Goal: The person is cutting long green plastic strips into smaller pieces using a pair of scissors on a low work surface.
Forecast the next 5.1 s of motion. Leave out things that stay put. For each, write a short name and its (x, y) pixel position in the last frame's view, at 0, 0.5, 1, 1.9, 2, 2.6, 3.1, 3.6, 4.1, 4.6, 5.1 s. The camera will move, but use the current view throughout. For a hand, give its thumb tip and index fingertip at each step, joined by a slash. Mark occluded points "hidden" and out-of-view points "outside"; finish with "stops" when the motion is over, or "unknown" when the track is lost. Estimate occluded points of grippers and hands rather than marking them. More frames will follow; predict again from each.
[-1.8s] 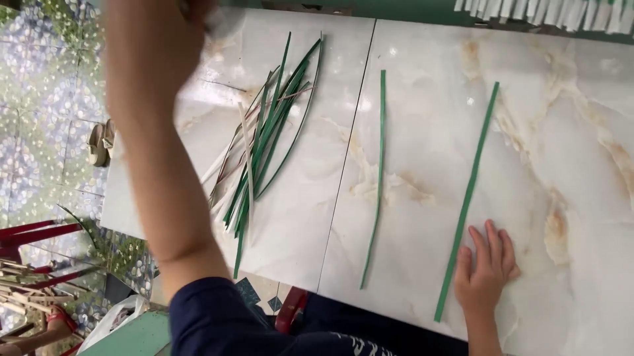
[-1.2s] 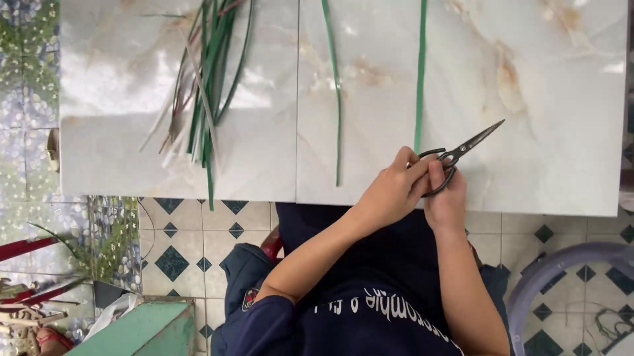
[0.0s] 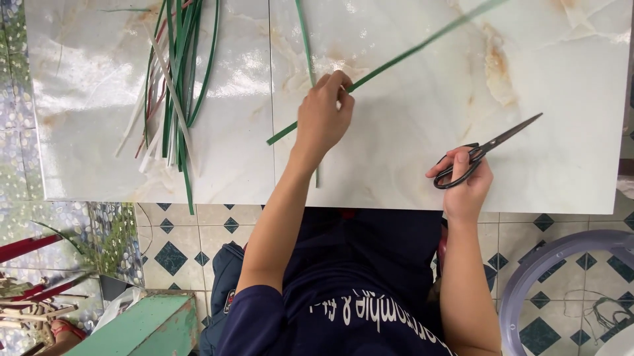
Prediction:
black scissors: (479, 152) (456, 151) (429, 131) (351, 77) stops
wide green plastic strip: (388, 65) (312, 76) (300, 75) (369, 108) (380, 110) (394, 107) (395, 108) (397, 111) (410, 94) (408, 84) (388, 93)
thin green plastic strip: (309, 61) (281, 63) (294, 81) (318, 102) (334, 104) (349, 97) (354, 97) (352, 102) (348, 94) (360, 82) (369, 97)
left hand: (340, 94)/(347, 90) (313, 80)/(296, 83) (299, 103)/(294, 104) (340, 156)/(350, 130) (343, 165)/(357, 138) (341, 178)/(358, 147) (344, 177)/(358, 152) (346, 171)/(359, 158) (365, 150)/(369, 154) (360, 156)/(363, 163) (329, 185)/(328, 191)
right hand: (462, 149)/(449, 157) (454, 152)/(438, 156) (434, 148)/(439, 148) (396, 98)/(401, 86) (389, 92)/(381, 91) (400, 79)/(388, 71) (397, 73)/(387, 73) (409, 64)/(399, 72) (411, 26)/(407, 56) (430, 7)/(416, 36) (399, 69)/(380, 84)

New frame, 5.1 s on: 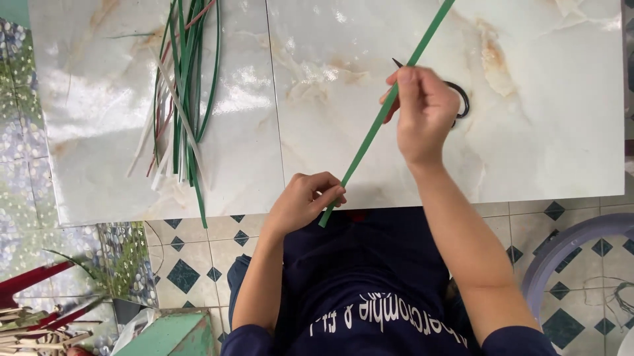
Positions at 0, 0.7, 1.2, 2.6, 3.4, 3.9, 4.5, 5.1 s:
black scissors: (451, 94) (451, 94) (451, 94) (451, 94) (425, 105) (396, 144) (424, 136) (403, 143)
wide green plastic strip: (393, 95) (363, 135) (376, 142) (351, 118) (325, 101) (372, 115) (365, 126) (364, 127)
thin green plastic strip: (393, 95) (363, 135) (376, 142) (351, 118) (325, 101) (372, 115) (365, 126) (364, 127)
left hand: (344, 189)/(343, 195) (322, 158)/(332, 145) (332, 167)/(339, 160) (333, 145)/(340, 155) (310, 122)/(317, 140) (347, 127)/(351, 138) (335, 138)/(337, 152) (337, 139)/(338, 154)
right hand: (407, 70)/(389, 86) (378, 130)/(357, 127) (390, 129)/(372, 137) (397, 108)/(399, 96) (437, 123)/(437, 117) (383, 175)/(393, 152) (410, 164)/(423, 147) (401, 167)/(400, 152)

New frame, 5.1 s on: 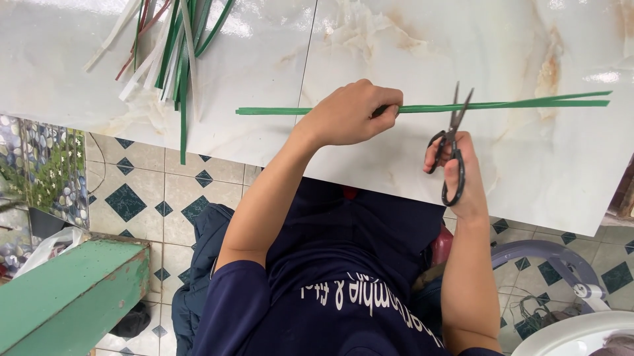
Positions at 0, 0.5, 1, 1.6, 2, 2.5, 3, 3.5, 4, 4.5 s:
black scissors: (452, 138) (470, 135) (454, 137) (443, 136) (444, 137) (449, 143) stops
wide green plastic strip: (423, 108) (410, 108) (391, 102) (388, 98) (390, 98) (393, 108) (392, 105) (393, 107) (394, 104) (402, 109)
thin green plastic strip: (423, 108) (411, 106) (391, 100) (414, 98) (390, 97) (395, 106) (397, 104) (400, 105) (402, 102) (409, 106)
left hand: (386, 112)/(381, 128) (376, 109)/(372, 125) (370, 102)/(364, 115) (410, 94)/(425, 90) (389, 100)/(425, 93) (391, 111)/(434, 105) (406, 108)/(429, 106) (417, 110)/(434, 108) (414, 104)/(411, 112) (414, 107)/(411, 116)
right hand: (449, 164)/(437, 145) (464, 152)/(455, 144) (443, 141)/(445, 149) (433, 142)/(432, 151) (434, 145)/(433, 154) (438, 148)/(440, 154) stops

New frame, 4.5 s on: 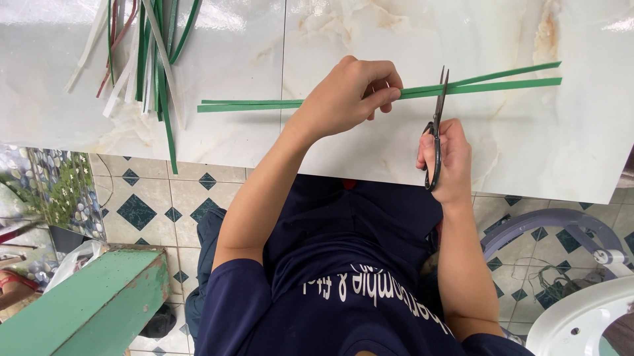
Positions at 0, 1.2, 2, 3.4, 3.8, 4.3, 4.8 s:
thin green plastic strip: (381, 95) (324, 22) (328, 15) stops
left hand: (392, 93)/(390, 102) (376, 21)/(370, 3) (428, 101)/(419, 113) (437, 103)/(417, 120) (435, 100)/(417, 117) (436, 97)/(422, 113) (428, 94)/(423, 108)
right hand: (425, 134)/(430, 141) (428, 137)/(435, 150) (425, 142)/(423, 154) (434, 139)/(429, 153) (433, 133)/(430, 148) (436, 127)/(432, 145) (431, 123)/(428, 142)

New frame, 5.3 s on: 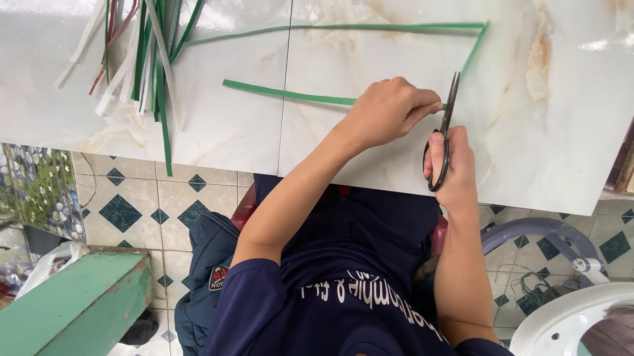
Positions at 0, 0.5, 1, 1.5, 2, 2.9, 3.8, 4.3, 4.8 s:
black scissors: (444, 129) (505, 111) (501, 91) stops
wide green plastic strip: (334, 100) (339, 108) (383, 89) (417, 104) (435, 105) (432, 96) (426, 92) (423, 91) (435, 93)
thin green plastic strip: (335, 27) (335, 27) (335, 27) (335, 27) (335, 27) (360, 36) (425, 95) (423, 94) (443, 80)
left hand: (433, 103)/(427, 116) (410, 71)/(419, 79) (429, 8)/(427, 24) outside/(408, 5) (391, 53)/(394, 47) (357, 37)/(361, 45) (415, 129)/(415, 121) (413, 137)/(407, 127) (451, 3)/(440, 23)
right hand: (438, 132)/(434, 148) (495, 126)/(511, 122) (502, 113)/(513, 95) (411, 126)/(394, 132) (430, 119)/(411, 125) (423, 119)/(421, 115) (429, 99)/(423, 96) (419, 104)/(419, 102) (431, 116)/(432, 114)

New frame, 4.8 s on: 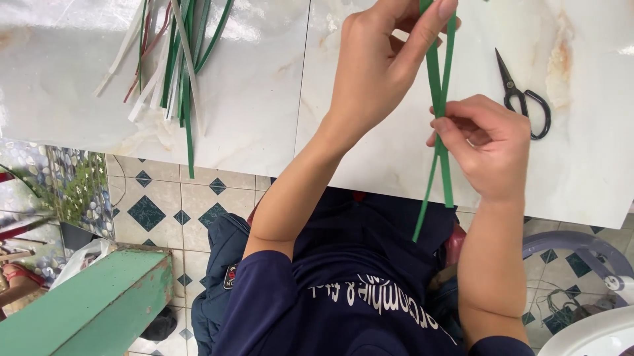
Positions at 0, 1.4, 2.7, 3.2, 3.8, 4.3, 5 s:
wide green plastic strip: (438, 97) (403, 121) (392, 120) (390, 140) (374, 148) (356, 135) (322, 152)
thin green plastic strip: (445, 84) (402, 125) (433, 131) (470, 131) (441, 143) (427, 136) (379, 155)
left hand: (444, 11)/(438, 30) (397, 65)/(413, 82) (409, 123)/(408, 127) (381, 144)/(372, 157) (377, 148)/(371, 159) (366, 137)/(363, 139) (404, 157)/(409, 151)
right hand: (437, 120)/(438, 118) (409, 168)/(407, 160) (441, 126)/(442, 135) (503, 158)/(488, 147) (483, 141)/(460, 129) (455, 132)/(425, 130) (433, 153)/(418, 153)

